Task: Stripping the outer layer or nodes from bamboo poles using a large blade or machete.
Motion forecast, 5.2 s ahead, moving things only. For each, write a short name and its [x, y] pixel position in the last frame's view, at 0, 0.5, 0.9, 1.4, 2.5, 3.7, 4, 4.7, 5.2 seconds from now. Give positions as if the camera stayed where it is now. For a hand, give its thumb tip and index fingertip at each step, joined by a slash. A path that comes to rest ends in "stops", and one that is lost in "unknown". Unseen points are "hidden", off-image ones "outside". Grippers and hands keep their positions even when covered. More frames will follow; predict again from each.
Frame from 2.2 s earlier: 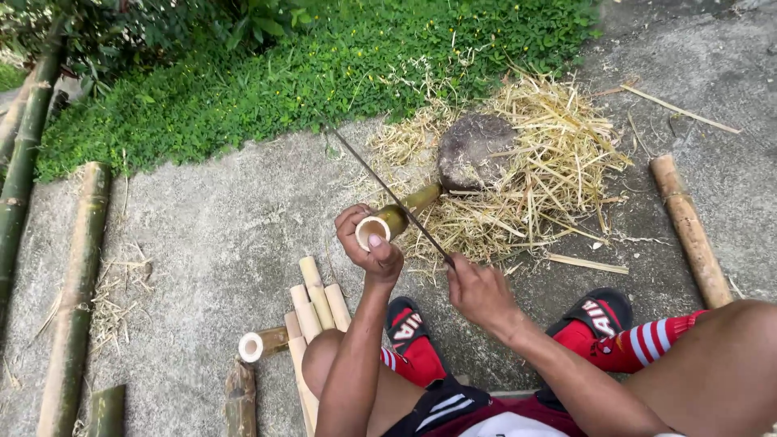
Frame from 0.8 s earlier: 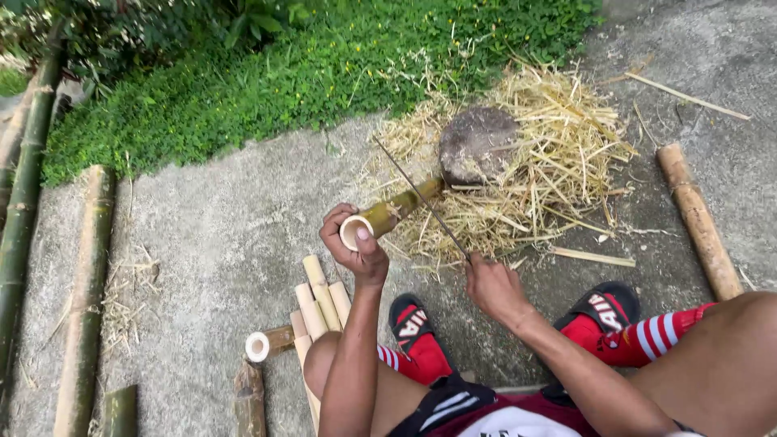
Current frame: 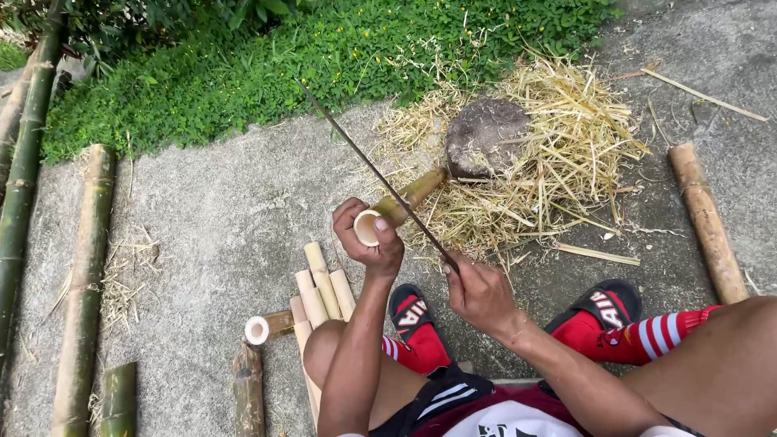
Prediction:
yellow-green bamboo pole: [402, 204] [400, 203] [400, 206] [398, 208] [396, 209] [399, 212] [392, 208] [328, 182] [371, 177]
machete: [388, 189] [397, 191] [403, 187] [413, 193] [398, 199] [388, 203] [442, 210] [519, 222] [503, 196]
left hand: [380, 220]/[361, 211] [380, 220]/[362, 209] [380, 222]/[361, 210] [369, 225]/[356, 212] [371, 229]/[360, 216] [370, 239]/[363, 222] [360, 232]/[351, 216] [248, 192]/[239, 165] [331, 172]/[274, 174]
right hand: [450, 266]/[448, 255] [452, 262]/[448, 253] [454, 270]/[451, 261] [460, 268]/[456, 261] [455, 260]/[455, 260] [452, 265]/[452, 258] [476, 268]/[475, 270] [537, 273]/[539, 274] [527, 254]/[526, 258]

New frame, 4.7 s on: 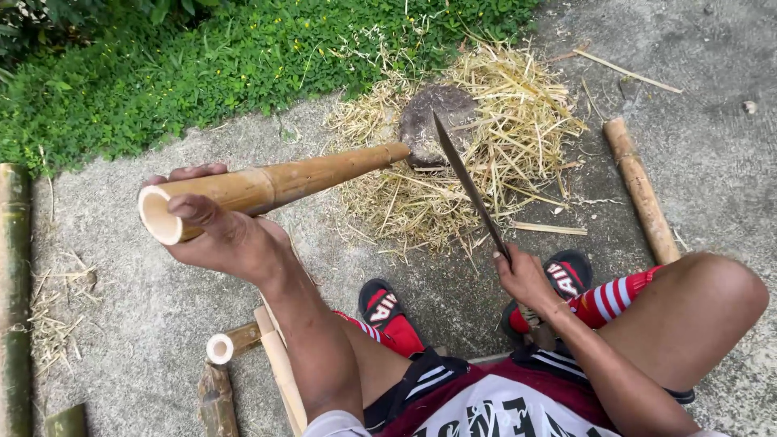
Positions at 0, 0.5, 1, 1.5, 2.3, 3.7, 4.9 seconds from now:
yellow-green bamboo pole: [277, 185] [323, 175] [313, 170] [314, 172] [308, 167] [294, 173] [293, 161]
machete: [478, 204] [461, 180] [416, 155] [417, 162] [417, 149] [462, 155] [429, 140]
left hand: [184, 206]/[172, 176] [278, 175]/[214, 182] [266, 153]/[208, 166] [276, 151]/[217, 167] [272, 161]/[214, 174] [249, 159]/[172, 193] [262, 142]/[182, 171]
right hand: [499, 251]/[501, 252] [489, 234]/[488, 237] [447, 199]/[450, 209] [448, 200]/[449, 211] [451, 198]/[452, 205] [475, 192]/[474, 193] [450, 194]/[449, 187]

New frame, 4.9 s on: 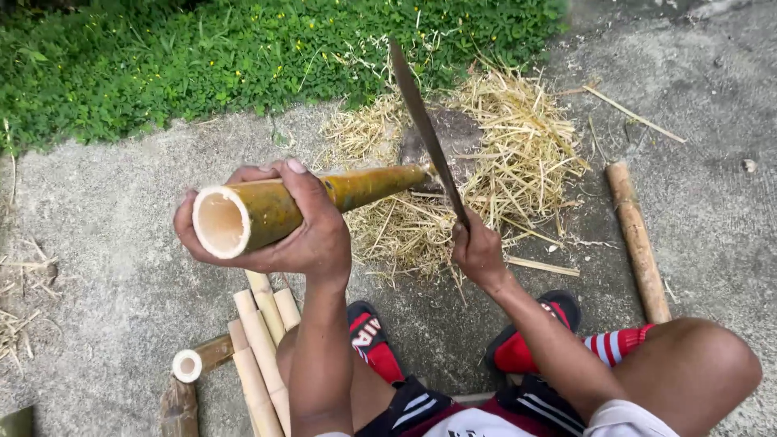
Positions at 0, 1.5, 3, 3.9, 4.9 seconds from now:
yellow-green bamboo pole: [316, 198] [318, 201] [321, 218] [311, 211] [303, 212]
machete: [441, 164] [430, 165] [456, 212] [441, 186] [416, 181]
left hand: [281, 171]/[185, 205] [282, 177]/[192, 207] [280, 186]/[196, 217] [267, 195]/[180, 212] [241, 206]/[173, 209]
right hand: [457, 223]/[456, 215] [458, 226]/[457, 227] [475, 240]/[474, 235] [467, 223]/[466, 220] [459, 236]/[456, 237]

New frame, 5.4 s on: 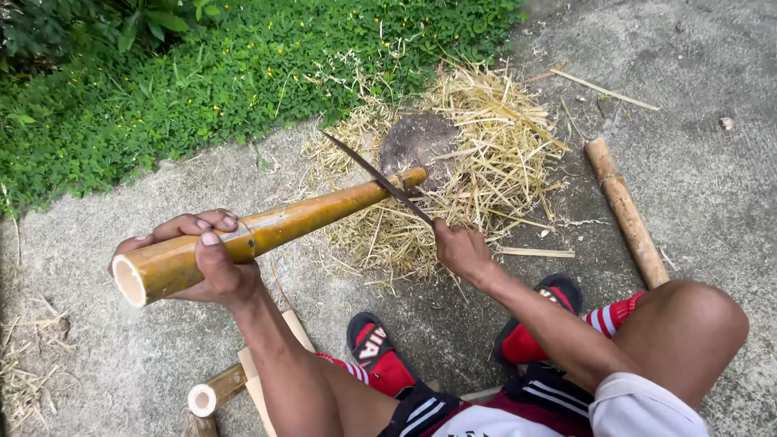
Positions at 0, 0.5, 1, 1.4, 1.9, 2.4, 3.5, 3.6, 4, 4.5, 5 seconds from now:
machete: [391, 189] [392, 195] [415, 183] [404, 189] [397, 186] [393, 193] [390, 192] [371, 204] [400, 184] [369, 204] [396, 184]
left hand: [203, 233]/[140, 247] [195, 231]/[134, 246] [193, 236]/[136, 248] [192, 239]/[135, 250] [185, 234]/[132, 248] [190, 234]/[130, 253] [194, 239]/[145, 253] [193, 241]/[140, 255] stops

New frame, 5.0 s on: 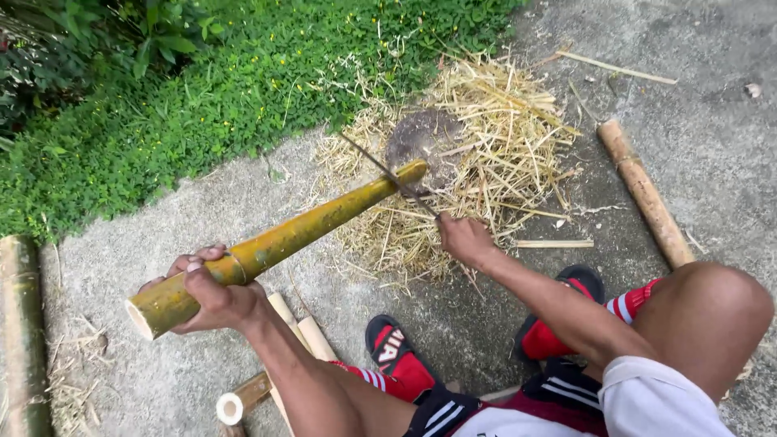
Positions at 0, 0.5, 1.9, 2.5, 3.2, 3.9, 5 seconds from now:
machete: [398, 182] [408, 180] [433, 191] [406, 195] [443, 197] [422, 202] [428, 209]
left hand: [193, 259]/[156, 273] [193, 259]/[156, 275] [196, 267]/[152, 278] [205, 278]/[163, 288] [203, 283]/[174, 282] [200, 284]/[168, 284] [194, 288]/[162, 289]
right hand: [441, 224]/[448, 229] [454, 224]/[455, 228] [461, 219]/[463, 223] [456, 222]/[458, 225] [451, 214]/[443, 217] [432, 219]/[429, 232] [435, 226]/[432, 237]

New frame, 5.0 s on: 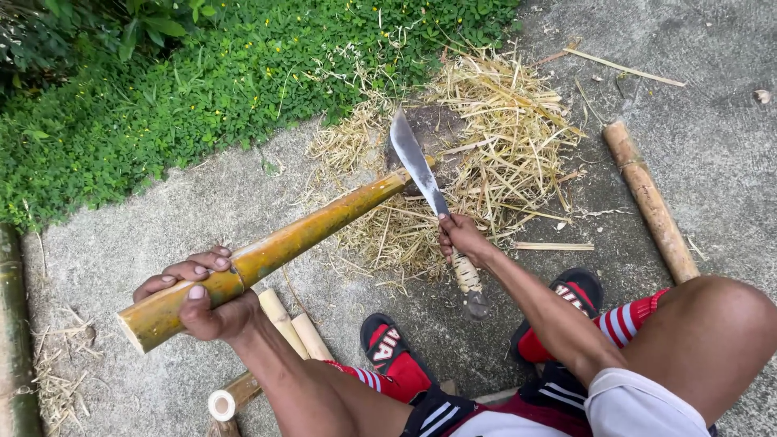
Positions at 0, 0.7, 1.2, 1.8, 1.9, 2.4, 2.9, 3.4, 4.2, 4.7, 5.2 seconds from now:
machete: [435, 200] [434, 189] [437, 192] [439, 204] [437, 209] [437, 209] [432, 221] [442, 216] [418, 244] [371, 199] [404, 180]
right hand: [442, 217]/[438, 229] [440, 213]/[438, 224] [442, 213]/[437, 223] [443, 227]/[441, 237] [444, 227]/[442, 237] [446, 220]/[443, 232] [442, 229]/[442, 242] [446, 226]/[443, 238] [427, 256]/[430, 269] [433, 250]/[422, 230] [452, 227]/[447, 223]

